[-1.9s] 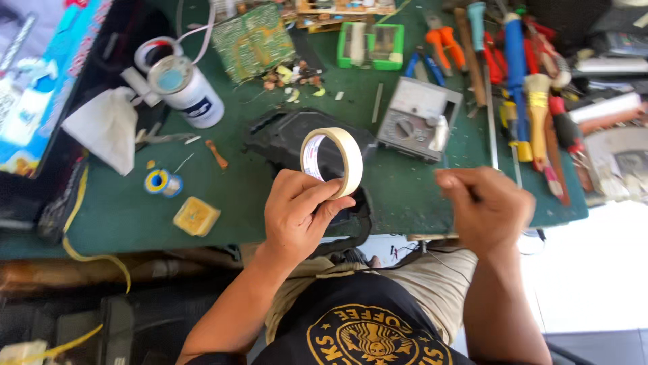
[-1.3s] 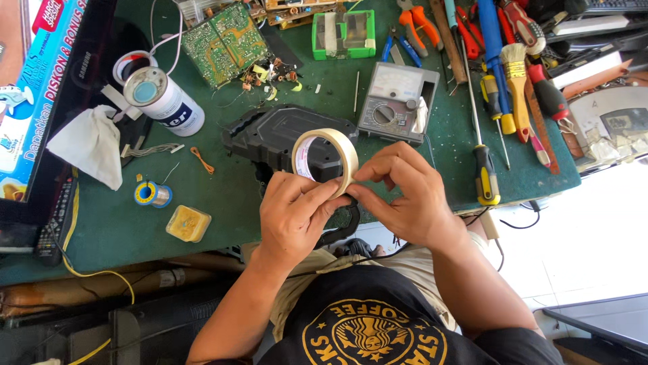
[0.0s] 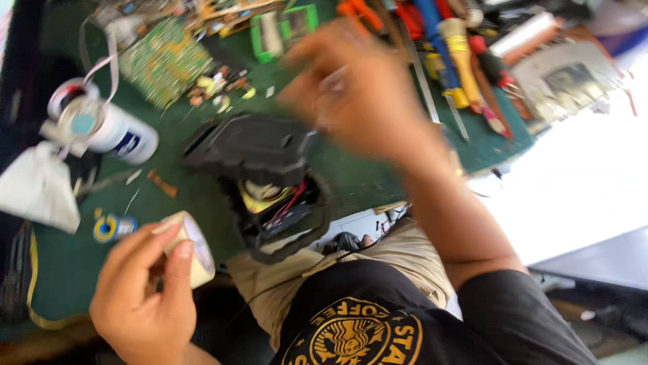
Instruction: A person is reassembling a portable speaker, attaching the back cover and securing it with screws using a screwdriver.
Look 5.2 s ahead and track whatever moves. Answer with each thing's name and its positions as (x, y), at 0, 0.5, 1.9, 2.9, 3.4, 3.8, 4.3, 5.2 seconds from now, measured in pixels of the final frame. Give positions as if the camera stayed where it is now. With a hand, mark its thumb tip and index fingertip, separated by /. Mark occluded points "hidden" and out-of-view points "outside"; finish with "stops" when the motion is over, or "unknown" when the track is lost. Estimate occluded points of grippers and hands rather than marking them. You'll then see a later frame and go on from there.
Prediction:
masking tape roll: (188, 249) (206, 238) (247, 215) (208, 206) (207, 215) stops
small flat cutter blade: hidden hidden (216, 212) (431, 93) (423, 107) stops
small piece of masking tape: hidden hidden (194, 201) (168, 189) (291, 222) (312, 187) (284, 205) (287, 197)
left hand: (180, 240)/(171, 228) (169, 240)/(155, 223) (227, 230)/(194, 192) (212, 209)/(176, 191) (311, 257)/(276, 203) (295, 198)/(291, 195) (289, 200)/(290, 205) (294, 204)/(285, 190)
right hand: (292, 94)/(291, 64) (333, 38)/(358, 51) (216, 215)/(217, 225) (445, 82)/(454, 71) (297, 217)/(294, 204) (312, 175)/(316, 174) (285, 194)/(290, 193) (284, 190)/(300, 199)

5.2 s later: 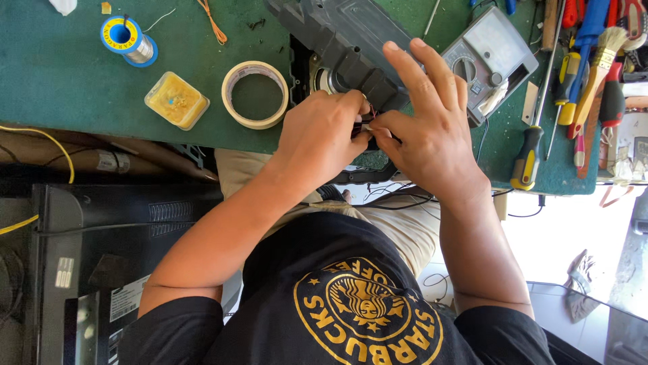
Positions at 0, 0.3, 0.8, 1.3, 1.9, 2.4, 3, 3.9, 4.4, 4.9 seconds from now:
left hand: (362, 133)/(361, 113) (360, 133)/(359, 114) (352, 127)/(359, 119) (362, 129)/(357, 126) (362, 126)/(361, 131) (364, 131)/(358, 128) (364, 129)/(353, 128) (365, 118)/(365, 115) (364, 129)/(367, 119) (366, 124)/(363, 129)
right hand: (377, 112)/(388, 133) (378, 115)/(385, 130) (388, 123)/(396, 116) (381, 132)/(385, 125) (384, 122)/(385, 126) (390, 119)/(387, 129) (389, 117)/(387, 128) (384, 152)/(374, 127) (393, 152)/(381, 139) (466, 102)/(449, 94)

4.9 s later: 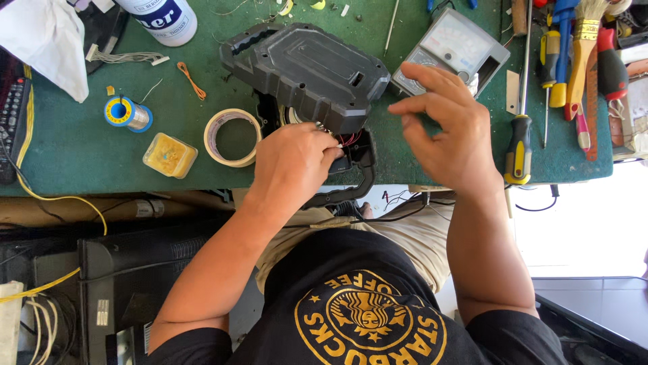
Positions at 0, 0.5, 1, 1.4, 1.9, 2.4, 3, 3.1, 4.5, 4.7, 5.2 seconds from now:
dark gray speaker back cover: (309, 73) (309, 73) (321, 82) (307, 78) (309, 76) (321, 68) (329, 89) (329, 94) (290, 115) (259, 105) (257, 112)
left hand: (336, 148)/(335, 151) (335, 153)/(333, 143) (342, 155)/(345, 153) (334, 148)/(341, 145) (339, 145)/(341, 144) (335, 146)/(326, 141) (210, 102)/(199, 72) (183, 73)/(204, 44) (247, 180)/(251, 150) (221, 177)/(223, 151) (219, 184)/(224, 162)
right hand: (414, 113)/(395, 110) (370, 121)/(352, 81) (385, 117)/(365, 89) (371, 113)/(361, 86) (366, 117)/(360, 90) (363, 138)/(367, 108) (384, 156)/(376, 131) (396, 154)/(385, 137) (379, 55)/(370, 43) (378, 118)/(378, 119) (362, 130)/(353, 138)

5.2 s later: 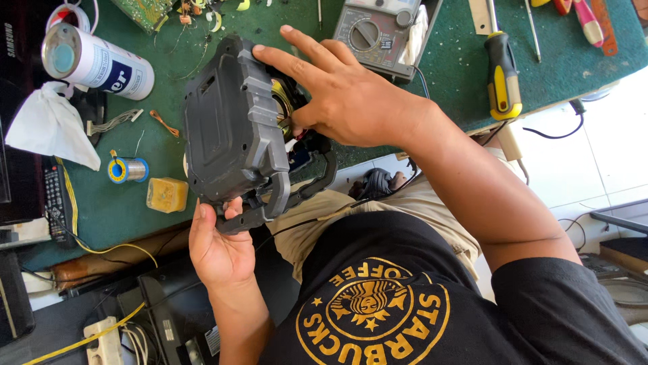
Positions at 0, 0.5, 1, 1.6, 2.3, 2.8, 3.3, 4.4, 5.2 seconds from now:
dark gray speaker back cover: (233, 130) (244, 133) (242, 136) (261, 136) (282, 147) (281, 148) (283, 141) (262, 133) (280, 179)
portable speaker body with blue grille: (296, 137) (296, 137) (296, 137) (312, 163) (334, 177) (331, 181) (329, 170) (294, 155) (271, 132)
left hand: (207, 210)/(207, 189) (223, 215)/(216, 188) (235, 212)/(214, 183) (252, 206)/(221, 184) (261, 215)/(227, 194) (259, 219)/(227, 197) (264, 211)/(232, 187) (229, 181)/(210, 156) (247, 228)/(169, 158)
right hand: (308, 121)/(301, 132) (315, 130)/(316, 135) (314, 126)/(291, 110) (332, 143)/(316, 107) (352, 155)/(338, 111) (351, 157)/(339, 113) (351, 145)/(338, 103) (309, 105)/(314, 81) (320, 198)/(300, 64)

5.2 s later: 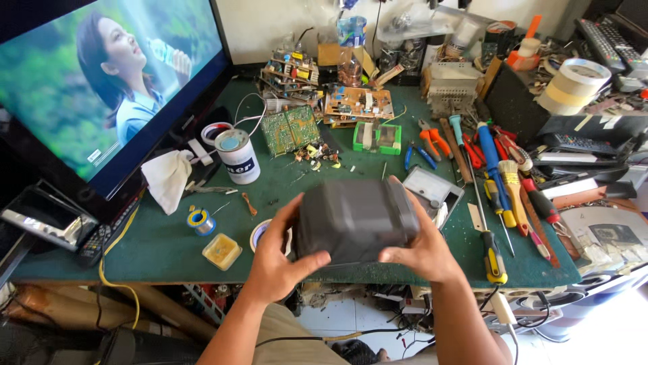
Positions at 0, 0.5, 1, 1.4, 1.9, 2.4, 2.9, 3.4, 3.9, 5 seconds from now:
masking tape roll: (263, 237) (263, 237) (263, 237) (263, 237) (263, 237) (263, 229) (259, 221) (254, 212) stops
dark gray speaker back cover: (354, 238) (356, 242) (357, 245) (344, 231) (356, 218) stops
portable speaker body with blue grille: (354, 213) (355, 240) (353, 289) (347, 267) (360, 250) stops
long screwdriver with black and yellow handle: (487, 233) (487, 233) (487, 233) (487, 232) (508, 222) (524, 213) (500, 214) (516, 204) (474, 235) (458, 212)
small black screw: hidden hidden hidden hidden hidden hidden hidden hidden (348, 244) (371, 249)
copper wire bundle: (249, 204) (249, 204) (249, 204) (249, 204) (249, 204) (249, 204) (241, 191) stops
left hand: (327, 256)/(302, 197) (321, 252)/(329, 242) (338, 251)/(316, 224) (325, 234)/(307, 214) (344, 221)/(320, 207) (301, 222)/(300, 209) (266, 223)/(279, 205) (293, 210)/(290, 211) (347, 244)/(335, 230) (337, 246)/(326, 247)
right hand: (378, 257)/(390, 184) (381, 271)/(395, 244) (396, 242)/(405, 211) (467, 256)/(494, 236) unknown

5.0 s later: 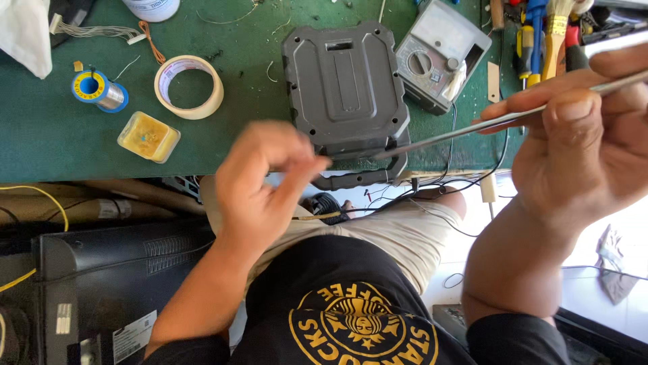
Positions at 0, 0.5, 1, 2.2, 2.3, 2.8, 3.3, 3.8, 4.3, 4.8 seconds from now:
dark gray speaker back cover: (345, 91) (348, 94) (345, 93) (346, 97) (346, 97) (342, 96) (321, 118) (310, 132) (338, 90) (338, 90)
portable speaker body with blue grille: (352, 144) (351, 156) (350, 152) (351, 152) (352, 151) (348, 151) (313, 164) (281, 162) (348, 151) (348, 151)
long screwdriver with black and yellow handle: (537, 112) (497, 122) (504, 110) (512, 121) (519, 124) (518, 117) (570, 144) (606, 207) hidden hidden
small black screw: (373, 157) (350, 183) (352, 182) hidden hidden hidden hidden hidden hidden hidden
left hand: (325, 158)/(307, 161) (341, 184)/(357, 190) (342, 180)/(347, 200) (341, 179)/(348, 198) (341, 179)/(350, 196) (341, 179)/(352, 195) (296, 189)/(318, 183) (244, 94)/(238, 100) (259, 12)/(266, 26) (226, 76)/(229, 80)
right hand: (575, 103)/(593, 61) (467, 128)/(497, 109) (428, 137)/(464, 121) (430, 153)/(442, 126) (415, 146)/(441, 148) (445, 152)/(442, 145) outside outside unknown

